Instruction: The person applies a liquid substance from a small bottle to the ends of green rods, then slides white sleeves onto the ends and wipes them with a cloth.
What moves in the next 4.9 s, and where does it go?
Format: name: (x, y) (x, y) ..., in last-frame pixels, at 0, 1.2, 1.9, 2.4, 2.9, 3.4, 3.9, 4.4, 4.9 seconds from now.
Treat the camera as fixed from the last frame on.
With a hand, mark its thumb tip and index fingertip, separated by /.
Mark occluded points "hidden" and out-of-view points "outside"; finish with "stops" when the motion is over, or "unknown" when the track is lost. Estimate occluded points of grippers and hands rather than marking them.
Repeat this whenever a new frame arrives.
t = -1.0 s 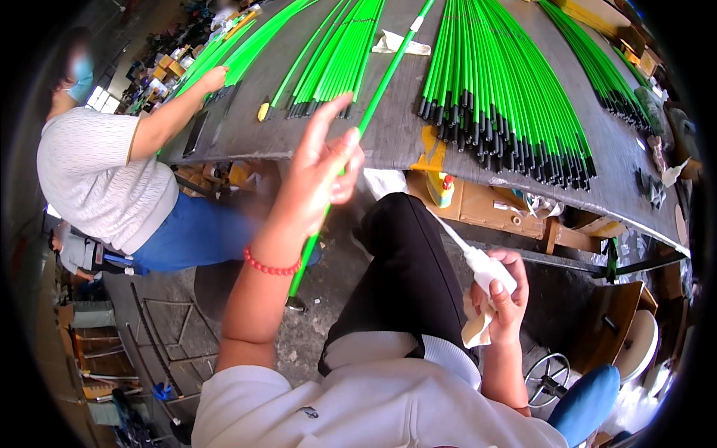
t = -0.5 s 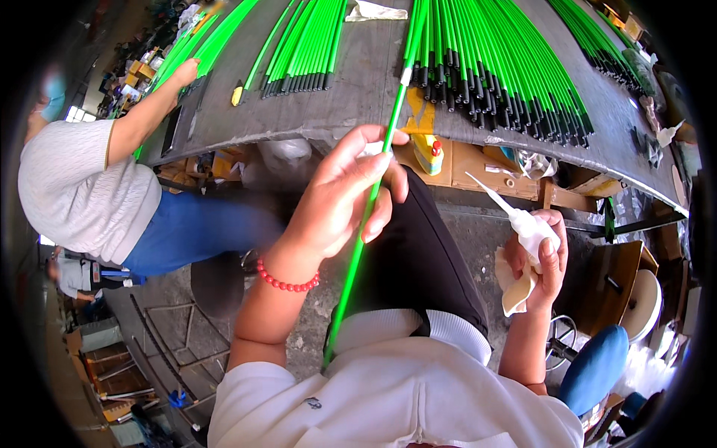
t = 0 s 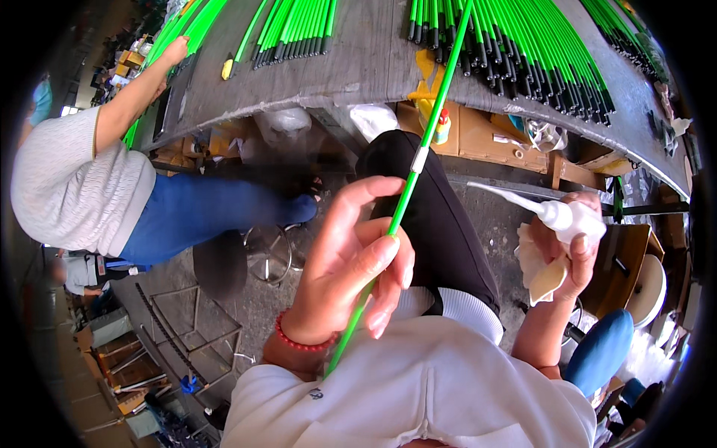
green rod with white sleeve: (410, 185) (328, 166) (502, 201) (522, 201) (521, 202) (519, 202) (518, 202) (520, 204) (513, 195)
white glue bottle with long nozzle: (569, 221) (628, 244) (618, 269) (622, 282) (618, 286) (615, 285) (618, 289) (619, 292) (639, 268)
cream wiping cloth: (540, 270) (584, 284) (582, 291) (588, 294) (585, 295) (582, 295) (584, 300) (585, 302) (589, 295)
left hand: (390, 237)/(395, 186) (320, 217)/(323, 168) (481, 256)/(485, 195) (501, 262)/(493, 234) (498, 261)/(488, 241) (498, 259)/(488, 241) (496, 242)/(493, 250) (489, 235)/(493, 260) (483, 238)/(497, 241)
right hand: (584, 236)/(575, 196) (651, 271)/(630, 218) (638, 301)/(636, 254) (628, 315)/(639, 267) (628, 326)/(642, 271) (611, 310)/(640, 276) (624, 337)/(631, 282) (610, 323)/(628, 291) (655, 310)/(650, 257)

